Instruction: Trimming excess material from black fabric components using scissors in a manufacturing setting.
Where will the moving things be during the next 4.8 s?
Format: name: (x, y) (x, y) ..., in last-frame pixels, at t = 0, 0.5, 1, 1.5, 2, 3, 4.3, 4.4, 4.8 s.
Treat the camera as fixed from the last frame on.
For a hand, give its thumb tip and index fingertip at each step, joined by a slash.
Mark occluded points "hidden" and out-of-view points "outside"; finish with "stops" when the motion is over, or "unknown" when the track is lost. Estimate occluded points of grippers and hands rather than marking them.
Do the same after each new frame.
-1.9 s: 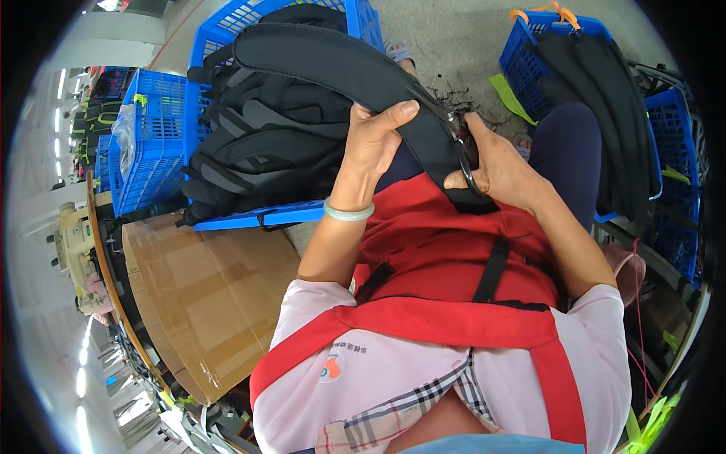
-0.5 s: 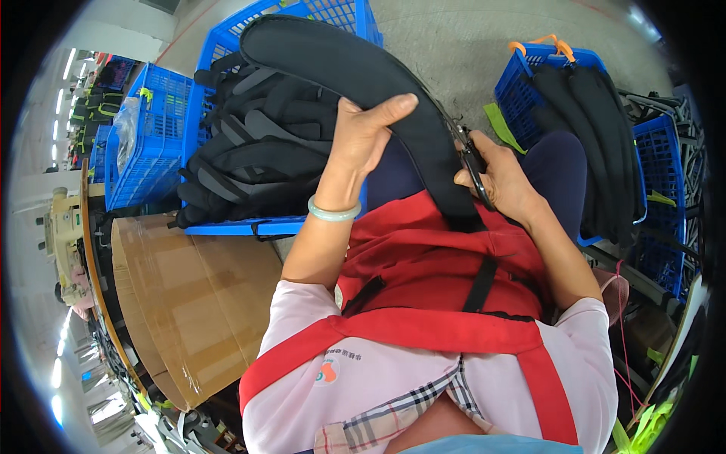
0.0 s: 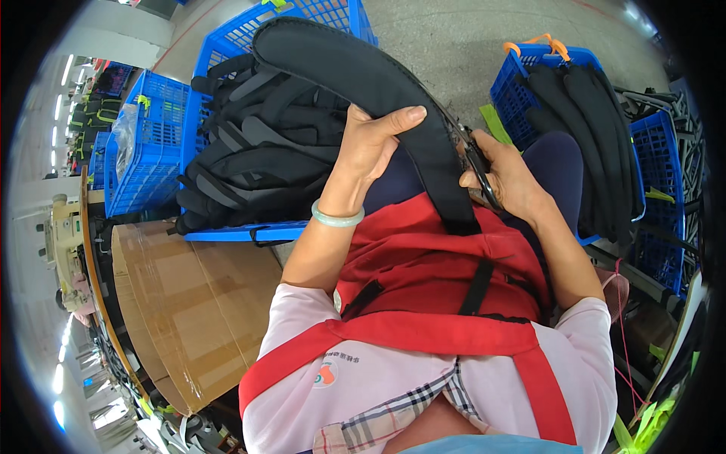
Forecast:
black padded shoulder strap: (394, 89) (405, 93) (406, 84) (420, 105) (420, 117) (450, 103) (472, 170) (463, 165) (455, 156)
black-handled scissors: (464, 138) (470, 136) (476, 122) (475, 125) (472, 127) (496, 109) (499, 110) (497, 115) (506, 154)
left hand: (421, 113)/(417, 97) (433, 118)/(429, 99) (426, 100)/(422, 84) (418, 90)/(414, 77) (424, 99)/(416, 81) (456, 90)/(454, 70) (474, 155)/(473, 149) (470, 146)/(470, 139) (447, 117)/(450, 109)
right hand: (454, 188)/(474, 158) (458, 181)/(479, 159) (461, 168)/(484, 142) (464, 184)/(484, 141) (460, 185)/(482, 139) (481, 138)/(492, 134) (474, 129)/(483, 128) (480, 138)/(489, 133) (495, 197)/(518, 159)

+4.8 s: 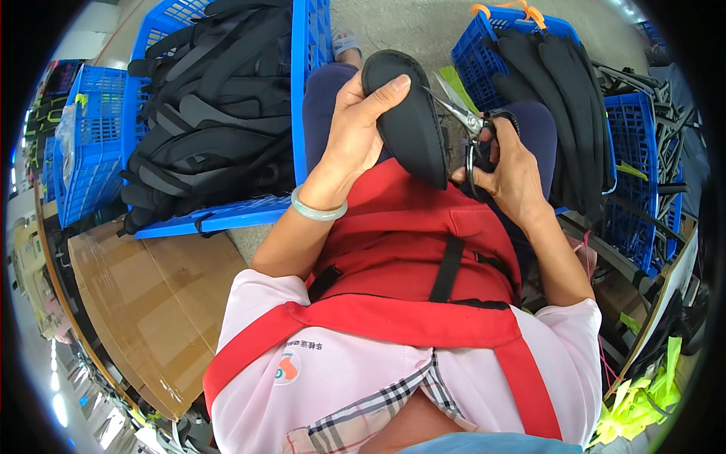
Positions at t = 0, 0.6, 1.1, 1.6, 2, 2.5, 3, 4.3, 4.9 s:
black padded shoulder strap: (413, 129) (419, 140) (413, 135) (416, 133) (425, 139) (432, 146) (439, 153) (430, 137) (431, 150)
black-handled scissors: (473, 125) (476, 117) (475, 125) (451, 141) (464, 142) (484, 142) (483, 146) (473, 137) (483, 146)
left hand: (404, 83)/(407, 74) (421, 97)/(423, 84) (413, 98)/(412, 86) (411, 100)/(407, 88) (424, 106)/(421, 92) unknown
right hand: (459, 173)/(487, 130) (468, 148)/(495, 124) (452, 167)/(474, 138) (429, 190)/(460, 157) (442, 184)/(460, 161) (463, 198)/(481, 164) (462, 199)/(474, 160) (449, 170)/(487, 148) (462, 200)/(486, 161)

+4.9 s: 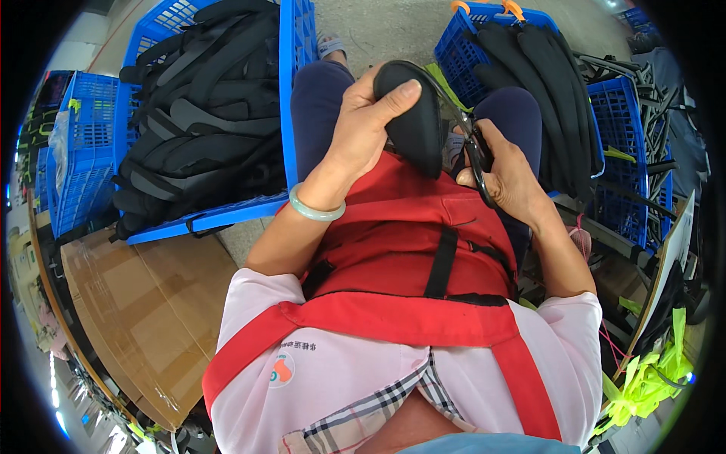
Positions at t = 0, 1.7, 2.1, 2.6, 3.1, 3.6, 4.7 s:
black padded shoulder strap: (416, 127) (472, 171) (478, 181) (485, 180) (470, 152) (382, 50) (336, 53)
black-handled scissors: (467, 125) (543, 173) (548, 178) (551, 148) (471, 141) (503, 119) (439, 140)
left hand: (413, 82)/(417, 78) (493, 183)/(490, 173) (496, 199)/(491, 190) (486, 193)/(500, 158) (464, 157)/(470, 130) (448, 115)/(451, 103) (389, 104)/(382, 88)
right hand: (451, 177)/(472, 141) (538, 215)/(565, 183) (551, 217)/(575, 181) (540, 185)/(564, 174) (484, 162)/(489, 139) (462, 136)/(474, 128) (434, 182)/(439, 161)

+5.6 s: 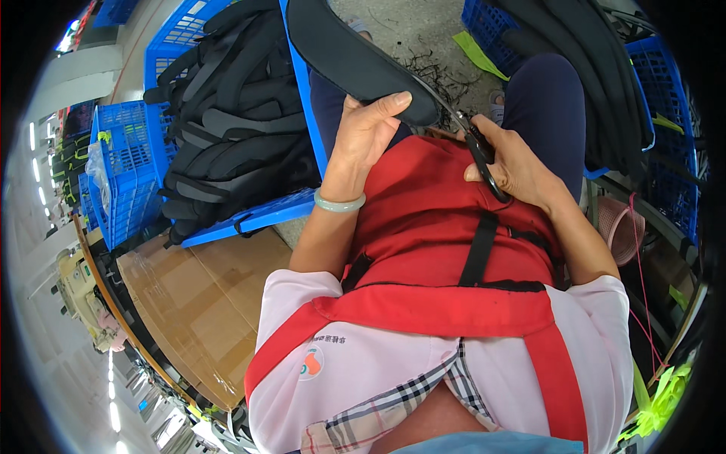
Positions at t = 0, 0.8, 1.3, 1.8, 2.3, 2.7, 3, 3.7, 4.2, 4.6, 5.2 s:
black padded shoulder strap: (338, 54) (332, 59) (328, 59) (339, 61) (329, 56) (316, 51) (326, 56) (332, 60) (340, 59) (338, 66) (349, 69)
black-handled scissors: (466, 127) (461, 126) (455, 125) (449, 123) (444, 121) (437, 118) (444, 118) stops
left hand: (405, 97)/(395, 77) (399, 97)/(391, 85) (402, 107)/(396, 94) (390, 97)/(384, 86) (389, 99)/(382, 83) (387, 101)/(378, 83) (387, 101)/(379, 83) (394, 107)/(386, 88) (383, 95)/(379, 76) (379, 93)/(369, 75) (391, 97)/(383, 84)
right hand: (459, 178)/(476, 145) (455, 172)/(479, 141) (443, 171)/(471, 140) (444, 159)/(466, 136) (446, 151)/(459, 125) (445, 157)/(454, 121) (448, 149)/(457, 125) (451, 148)/(457, 126) (448, 141)/(455, 114) (454, 161)/(462, 122) (450, 143)/(458, 123)

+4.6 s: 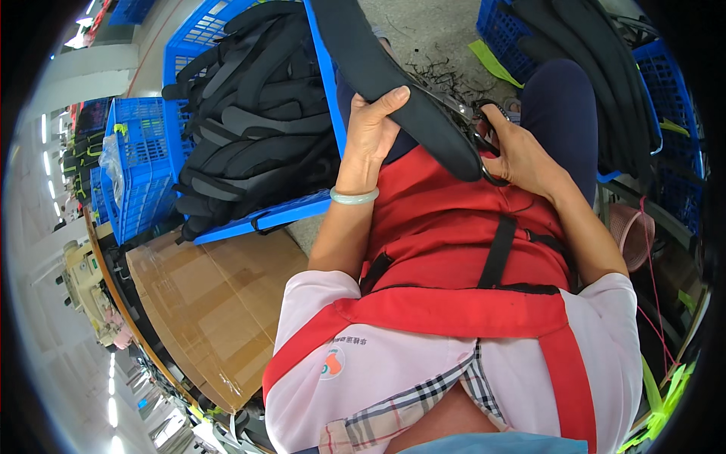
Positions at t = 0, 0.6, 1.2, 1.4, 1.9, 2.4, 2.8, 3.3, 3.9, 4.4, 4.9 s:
black padded shoulder strap: (368, 64) (379, 67) (380, 67) (383, 67) (386, 81) (395, 80) (391, 80) (395, 83) (403, 90) (408, 98) (405, 97)
left hand: (407, 91)/(397, 74) (419, 95)/(411, 82) (419, 91)/(407, 79) (419, 91)/(409, 79) (400, 99)/(403, 90) (413, 95)/(409, 84) (406, 92)/(401, 82) (410, 93)/(405, 82) (406, 89)/(400, 78) (411, 96)/(402, 82) (411, 95)/(404, 83)
right hand: (477, 160)/(484, 123) (473, 143)/(480, 123) (469, 137)/(475, 116) (468, 135)/(475, 116) (468, 134)/(482, 118) (477, 134)/(485, 115) (472, 136)/(480, 117) (469, 137)/(474, 115) (463, 137)/(473, 117) (473, 146)/(473, 117) (463, 145)/(474, 120)

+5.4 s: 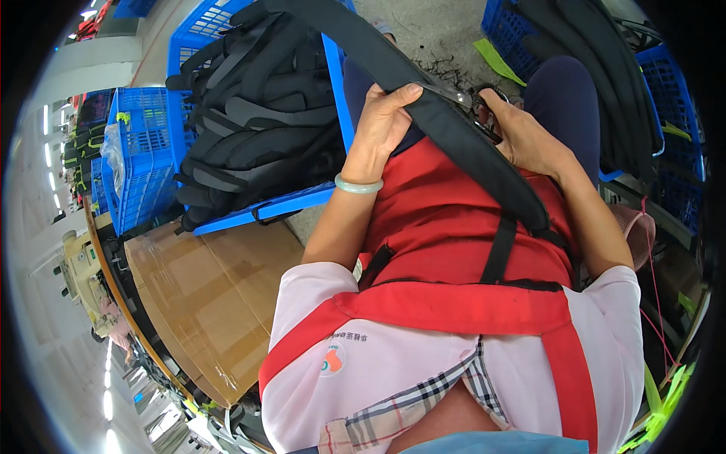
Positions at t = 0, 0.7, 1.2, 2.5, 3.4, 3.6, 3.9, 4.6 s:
black padded shoulder strap: (411, 91) (418, 97) (425, 101) (554, 94) (593, 66) (595, 71) hidden hidden
black-handled scissors: (472, 107) (472, 112) (470, 109) (601, 72) (583, 65) (576, 67) (604, 70) (567, 47)
left hand: (416, 87)/(410, 75) (407, 78)/(402, 68) (414, 83)/(408, 71) (459, 57)/(469, 55) (478, 96)/(481, 88) (478, 98)/(483, 89) (470, 90)/(474, 81) (294, 132)/(291, 119)
right hand: (476, 142)/(483, 106) (469, 133)/(476, 113) (467, 131)/(469, 109) (572, 70)/(577, 76) (583, 79)/(593, 67) (579, 80)/(590, 68) (591, 72)/(602, 69) (562, 54)/(569, 49)

